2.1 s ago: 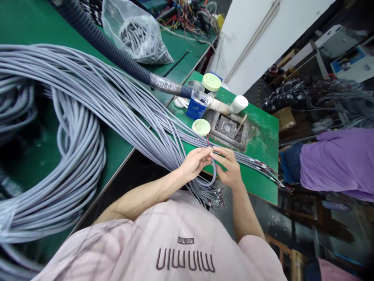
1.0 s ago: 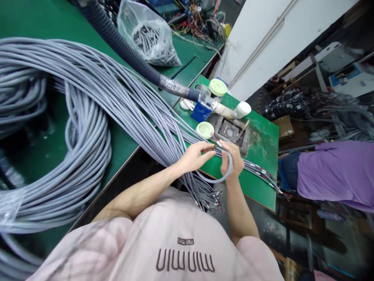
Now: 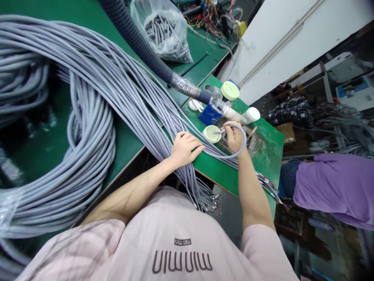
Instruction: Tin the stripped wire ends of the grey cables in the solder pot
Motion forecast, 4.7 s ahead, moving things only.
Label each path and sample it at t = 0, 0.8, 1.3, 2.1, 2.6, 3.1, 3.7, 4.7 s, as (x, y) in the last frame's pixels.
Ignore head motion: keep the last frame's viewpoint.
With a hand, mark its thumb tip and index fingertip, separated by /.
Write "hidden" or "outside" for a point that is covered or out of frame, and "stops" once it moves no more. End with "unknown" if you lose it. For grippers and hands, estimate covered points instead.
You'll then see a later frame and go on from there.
grey cable with stripped wire ends: (244, 138) (246, 135) (258, 139) (253, 136) (233, 181) (204, 194) (197, 193) (198, 190)
left hand: (204, 147)/(204, 148) (204, 148)/(203, 148) (206, 149)/(206, 145) (207, 149)/(208, 143) (209, 156)/(208, 159) (215, 174)/(208, 184) (208, 175)/(202, 182) (205, 172)/(201, 170)
right hand: (227, 126)/(222, 127) (230, 125)/(226, 127) (252, 132)/(248, 132) (247, 130)/(244, 130) (231, 168)/(227, 163) (212, 190)/(205, 188) (195, 190)/(194, 203) (196, 190)/(195, 201)

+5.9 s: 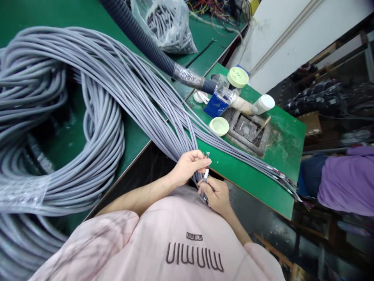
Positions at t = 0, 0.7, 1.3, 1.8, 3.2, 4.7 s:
left hand: (213, 160)/(203, 162) (214, 160)/(206, 162) (216, 161)/(210, 162) (217, 161)/(207, 162) (216, 161)/(211, 166) (217, 163)/(212, 165)

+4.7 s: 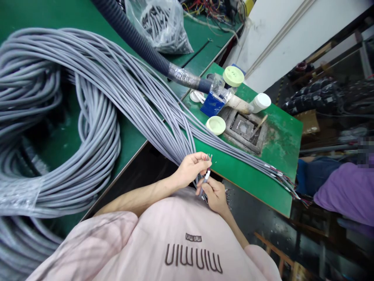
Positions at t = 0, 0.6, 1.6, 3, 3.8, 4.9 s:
grey cable with stripped wire ends: (204, 182) (204, 182) (208, 186) (214, 187) stops
right hand: (203, 183)/(196, 187) (203, 183)/(196, 187) (208, 178)/(211, 165) (215, 175)/(220, 163) stops

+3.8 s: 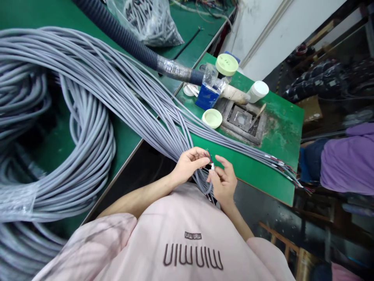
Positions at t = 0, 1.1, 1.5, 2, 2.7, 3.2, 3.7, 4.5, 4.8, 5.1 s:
left hand: (210, 159)/(207, 157) (211, 157)/(205, 160) (211, 156)/(205, 161) (212, 156)/(205, 161) (213, 157)/(207, 161) (212, 156)/(208, 160) (211, 155)/(207, 156) (206, 151)/(205, 153) (205, 153)/(204, 152) (209, 152)/(204, 153)

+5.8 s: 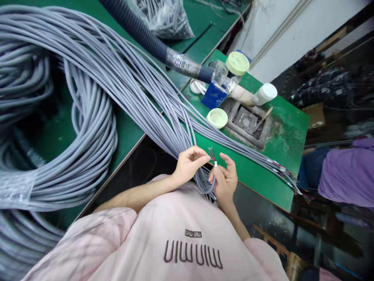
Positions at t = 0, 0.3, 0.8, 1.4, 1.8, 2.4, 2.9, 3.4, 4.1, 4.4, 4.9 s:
grey cable with stripped wire ends: (214, 181) (214, 183) (213, 182) (212, 183) (211, 184) (211, 186) (219, 185) (226, 186) (229, 182) (227, 182) (231, 176)
left hand: (212, 158)/(207, 160) (217, 176)/(213, 171) (212, 153)/(208, 152) (212, 156)/(207, 156) (211, 156)/(207, 156) (213, 157)/(210, 158) (219, 157)/(215, 160) (227, 162)/(223, 164) (230, 164)/(226, 160) (232, 169)/(224, 170) (229, 168)/(226, 169)
right hand: (216, 167)/(220, 155) (215, 167)/(220, 156) (214, 168)/(219, 156) (213, 169)/(217, 156) (213, 171)/(217, 158) (212, 172)/(217, 157) (217, 171)/(223, 153) (225, 166)/(222, 161) (231, 159)/(228, 160) (228, 159)/(226, 162) (232, 148)/(229, 153)

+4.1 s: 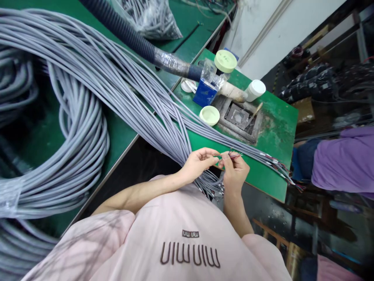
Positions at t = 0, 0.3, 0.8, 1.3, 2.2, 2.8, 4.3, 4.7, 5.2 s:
grey cable with stripped wire ends: (223, 176) (221, 176) (225, 171) (235, 142) (242, 136) (251, 137) (239, 167) (238, 169) (237, 170)
left hand: (222, 159)/(219, 156) (225, 163)/(218, 165) (222, 162)/(219, 164) (207, 147)/(208, 148) stops
right hand: (224, 153)/(221, 156) (221, 154)/(219, 158) (224, 143)/(222, 148) (218, 111)/(224, 119) (223, 110)/(231, 116) (243, 114)/(245, 120) (235, 146)/(231, 155) (234, 146)/(228, 157) (231, 148)/(227, 160)

